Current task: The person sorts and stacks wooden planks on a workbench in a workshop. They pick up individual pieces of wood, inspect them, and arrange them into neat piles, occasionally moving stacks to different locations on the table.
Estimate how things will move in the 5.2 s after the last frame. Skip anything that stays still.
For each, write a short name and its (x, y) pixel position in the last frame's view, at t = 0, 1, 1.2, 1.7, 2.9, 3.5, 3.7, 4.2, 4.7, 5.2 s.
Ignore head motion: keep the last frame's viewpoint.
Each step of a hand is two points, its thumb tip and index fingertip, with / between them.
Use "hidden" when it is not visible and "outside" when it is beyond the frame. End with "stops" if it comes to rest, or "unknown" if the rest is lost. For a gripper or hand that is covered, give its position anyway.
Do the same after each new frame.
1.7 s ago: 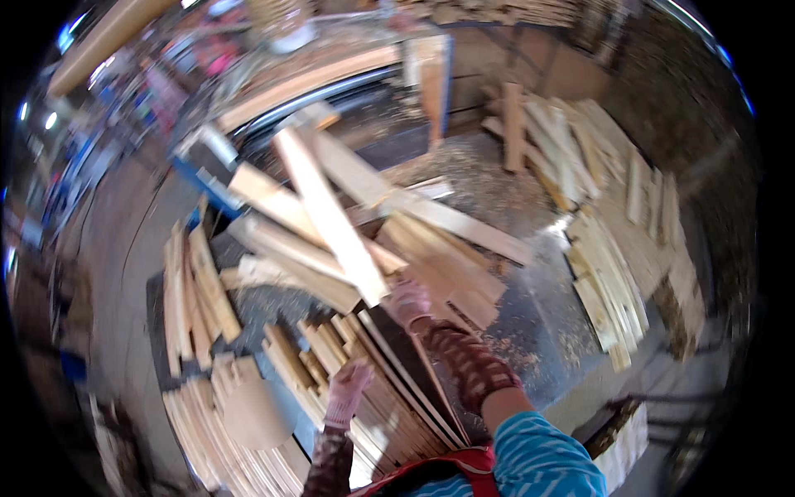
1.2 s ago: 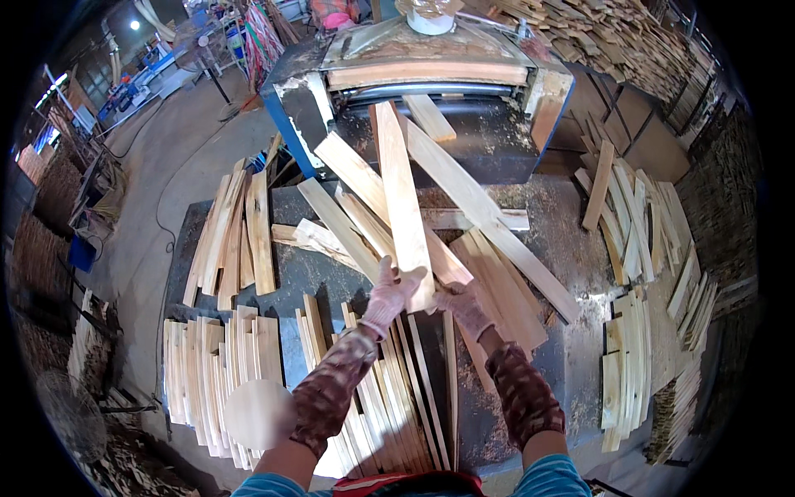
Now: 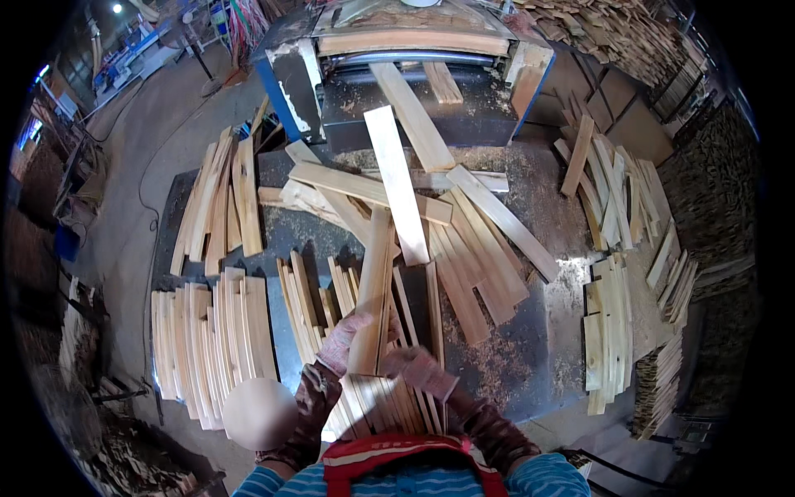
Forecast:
pale wooden plank: (371, 292) (295, 344) hidden hidden hidden hidden hidden hidden hidden hidden
whitish wooden plank: (397, 184) (366, 243) (337, 279) (324, 300) hidden hidden hidden hidden hidden hidden
long pale wooden plank: (412, 118) (412, 118) (412, 118) (414, 126) (268, 354) hidden hidden hidden hidden hidden
pale wooden plank: hidden (416, 74) (416, 74) (416, 74) (381, 138) (273, 286) (270, 341) (285, 352) (286, 352) hidden
split-edged wooden plank: (344, 205) (344, 205) (344, 205) (344, 205) (344, 205) (344, 205) (344, 205) (396, 236) (412, 282) (395, 237)
left hand: (366, 320)/(379, 310) (314, 386)/(310, 376) (312, 343)/(300, 329) (325, 305)/(328, 298) (273, 386)/(252, 380) (292, 329)/(294, 318) (284, 379)/(272, 367) (283, 387)/(261, 373) (353, 350)/(348, 332) (436, 331)/(440, 322)
right hand: (398, 354)/(388, 358) (403, 284)/(392, 280) (378, 328)/(371, 326) (443, 199)/(434, 196) (414, 213)/(434, 174) (360, 298)/(372, 268) (381, 253)/(392, 225) (455, 295)/(462, 279) (478, 347)/(476, 339) (440, 369)/(466, 332)

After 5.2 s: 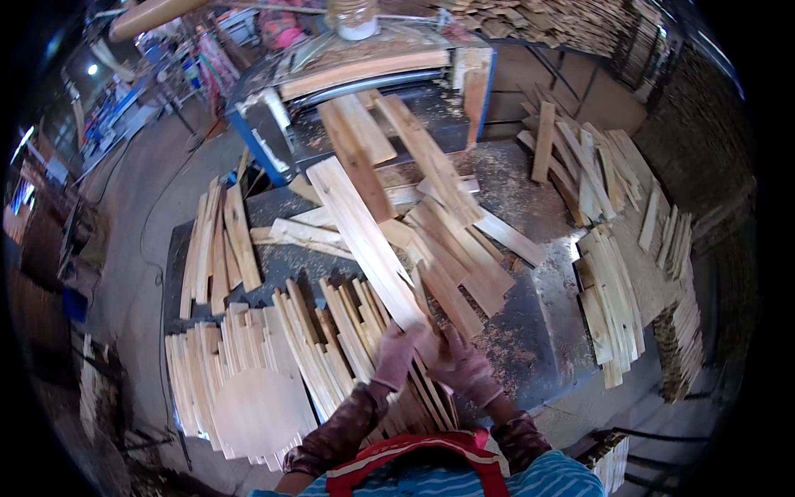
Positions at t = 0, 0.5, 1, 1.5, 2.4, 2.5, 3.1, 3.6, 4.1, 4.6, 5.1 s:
split-edged wooden plank: (369, 248) (570, 292) (586, 302) (586, 302) (586, 302) (586, 302) (586, 302) hidden hidden hidden hidden
reddish-brown wooden plank: (356, 162) (356, 162) (346, 173) (343, 200) (338, 253) (334, 256) (296, 356) (291, 335) (306, 334) hidden hidden
dark-streaked wooden plank: (429, 159) (429, 159) (429, 159) (436, 180) (448, 346) (443, 353) (404, 352) hidden hidden hidden hidden
tan grained wooden plank: hidden (389, 110) (389, 110) (389, 110) (389, 110) (389, 110) (389, 110) (389, 110) (370, 183) (376, 225) (240, 235)
pale plank with small knots: hidden hidden hidden (378, 136) (378, 136) (378, 136) (378, 136) (378, 136) (378, 136) (378, 136) (375, 163)
large bundle of planks: (354, 360) (354, 360) (354, 360) (354, 360) (354, 360) (354, 360) (360, 362) (370, 351) stops
left hand: (421, 328)/(425, 319) (372, 253)/(344, 242) (360, 228)/(361, 224) (342, 253)/(345, 247) (361, 315)/(359, 304) (351, 325)/(349, 313) (325, 406)/(321, 402) (305, 366)/(304, 363) (312, 353)/(304, 348) (394, 279)/(395, 273) (246, 233)/(240, 223)
right hand: (434, 363)/(452, 325) (594, 350)/(598, 342) (484, 259)/(497, 233) (447, 270)/(462, 251) (477, 403)/(475, 391) (470, 402)/(467, 392) (424, 379)/(443, 371) (411, 240)/(426, 222) (412, 233)/(410, 235) (419, 301)/(417, 295) (404, 232)/(414, 219)

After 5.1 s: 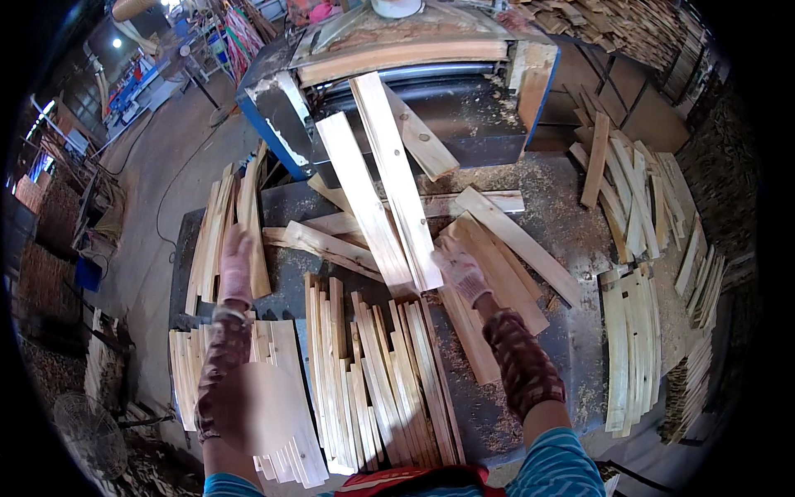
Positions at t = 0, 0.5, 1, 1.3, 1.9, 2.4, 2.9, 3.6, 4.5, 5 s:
whitish wooden plank: (366, 201) (325, 197) (240, 343) (261, 385) (284, 404) hidden hidden hidden hidden hidden
pale plank with small knots: (397, 180) (401, 231) (447, 370) (441, 372) hidden hidden hidden hidden hidden hidden
plank with round knots: (420, 134) (420, 134) (420, 134) (420, 134) (415, 240) (302, 364) (294, 386) (290, 391) (290, 391) hidden
white plank with bark streak: (335, 251) (335, 251) (335, 251) (335, 251) (335, 251) (335, 251) (322, 255) (503, 310) (608, 335) (608, 335)
long cream wooden plank: hidden (391, 109) (391, 109) (391, 109) (391, 109) (391, 109) (391, 109) (391, 109) (391, 109) (370, 184)
tan wooden plank: hidden hidden hidden hidden hidden (398, 114) (398, 114) (398, 114) (398, 114) (442, 219)
left hand: (243, 249)/(237, 234) (357, 242)/(358, 238) (301, 299)/(307, 294) (277, 397)/(278, 394) (298, 422)/(288, 417) (312, 375)/(309, 357) (302, 423)/(291, 416) (317, 382)/(315, 378) (326, 360)/(318, 359) (399, 229)/(386, 221)
right hand: (425, 256)/(437, 238) (452, 276)/(448, 285) (471, 418)/(471, 414) (450, 316)/(459, 312) (432, 340)/(445, 306) (366, 422)/(367, 392) (381, 285)/(386, 257) (514, 391)/(510, 377) (490, 244)/(501, 215) (507, 306)/(511, 268)

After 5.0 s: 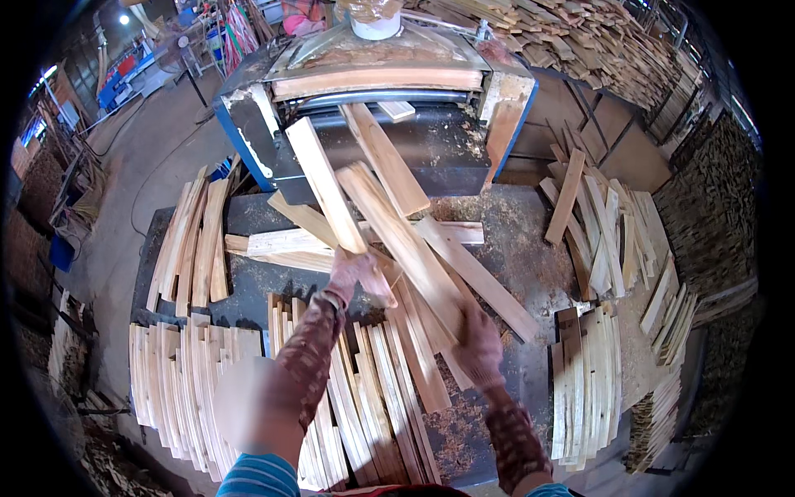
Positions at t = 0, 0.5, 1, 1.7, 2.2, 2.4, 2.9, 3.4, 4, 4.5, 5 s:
long cream wooden plank: (338, 205) (352, 227) (257, 354) (248, 397) hidden hidden hidden hidden hidden hidden hidden
tan wooden plank: (404, 248) (562, 397) (567, 417) (567, 417) hidden hidden hidden hidden hidden hidden hidden
pinkish wooden plank: (388, 159) (388, 159) (388, 159) (397, 340) (259, 386) (270, 376) hidden hidden hidden hidden hidden
short tan wooden plank: (420, 354) (420, 354) (420, 354) (420, 354) (420, 354) (420, 343) (449, 300) (442, 336) (422, 361) (380, 363) (437, 382)
bunch of short planks: (453, 323) (453, 323) (453, 323) (453, 323) (453, 323) (453, 323) (476, 294) (472, 304) (468, 296) (467, 342) (465, 385)
left hand: (369, 250)/(358, 241) (362, 250)/(360, 244) (255, 363)/(257, 361) (296, 392)/(276, 373) (270, 407)/(267, 400) (275, 413)/(269, 409) (272, 388)/(270, 388) (290, 388)/(284, 382) (417, 380)/(418, 353) (377, 393)/(381, 365) (449, 403)/(448, 385)
right hand: (464, 341)/(472, 305) (558, 455)/(562, 455) (473, 294)/(489, 263) (407, 414)/(434, 380) (426, 387)/(453, 360) (426, 383)/(444, 351) (483, 338)/(485, 330) (465, 379)/(465, 367) (467, 319)/(492, 295) (470, 367)/(476, 362) (450, 427)/(469, 400)

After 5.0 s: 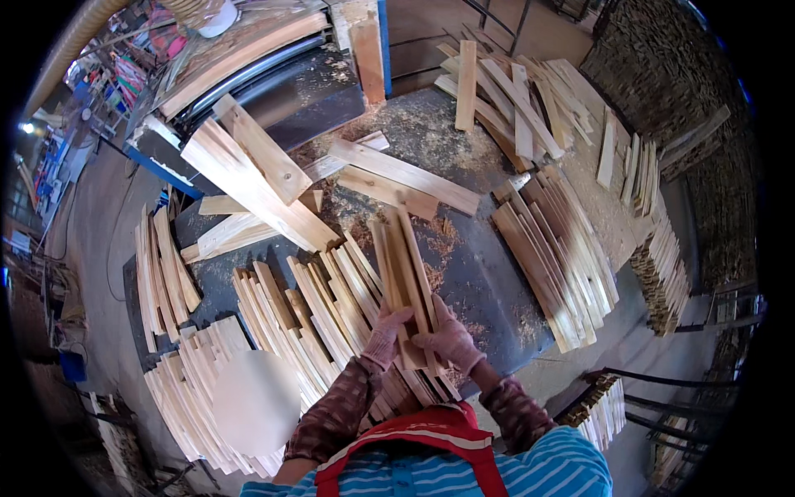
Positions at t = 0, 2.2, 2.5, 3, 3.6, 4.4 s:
short tan wooden plank: (393, 296) (283, 388) stops
bunch of short planks: (416, 288) (332, 298) (280, 352) (282, 356) (272, 342) hidden
large bundle of planks: (325, 329) (325, 329) (325, 329) (325, 329) (342, 337) (358, 345)
left hand: (408, 310)/(405, 295) (296, 389)/(267, 381) (306, 380)/(309, 355) (308, 378)/(307, 354) (294, 362)/(287, 366) (306, 376)/(318, 365)
right hand: (419, 334)/(430, 302) (362, 344)/(360, 319) (330, 405)/(318, 385) (359, 359)/(356, 333) (411, 318)/(415, 300) (440, 295)/(433, 295)

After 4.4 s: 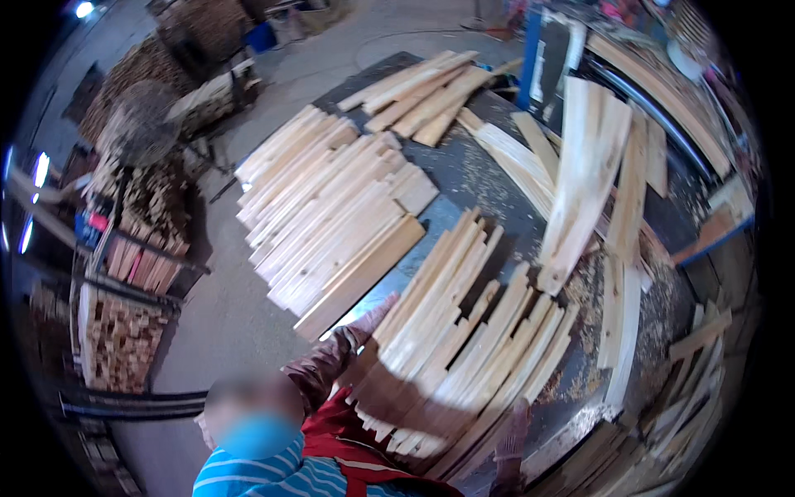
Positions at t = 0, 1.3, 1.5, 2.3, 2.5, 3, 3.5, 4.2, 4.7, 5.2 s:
large bundle of planks: (453, 342) (244, 474) (227, 486) (240, 441) (240, 443) (230, 421) (230, 421) (230, 421) hidden hidden
yellowish wooden plank: hidden hidden hidden hidden hidden hidden (448, 319) (454, 301) (435, 287) (437, 243)
knotty pale wooden plank: hidden hidden hidden hidden hidden hidden (497, 293) (497, 293) (498, 277) (452, 330)
left hand: (398, 293)/(411, 301) outside/(229, 485) outside (256, 477)/(262, 462) (258, 479)/(262, 463) (238, 461)/(250, 456) (273, 468)/(284, 470) (335, 380)/(345, 381) (415, 327)/(448, 330) (402, 304)/(427, 307)
right hand: (523, 404)/(518, 396) (256, 447)/(265, 443) (216, 456)/(223, 450) (227, 413)/(221, 395) (228, 416)/(218, 397) (251, 440)/(266, 434) (383, 432)/(397, 431) (434, 390)/(449, 384) (484, 363)/(518, 342) (402, 386)/(430, 383)

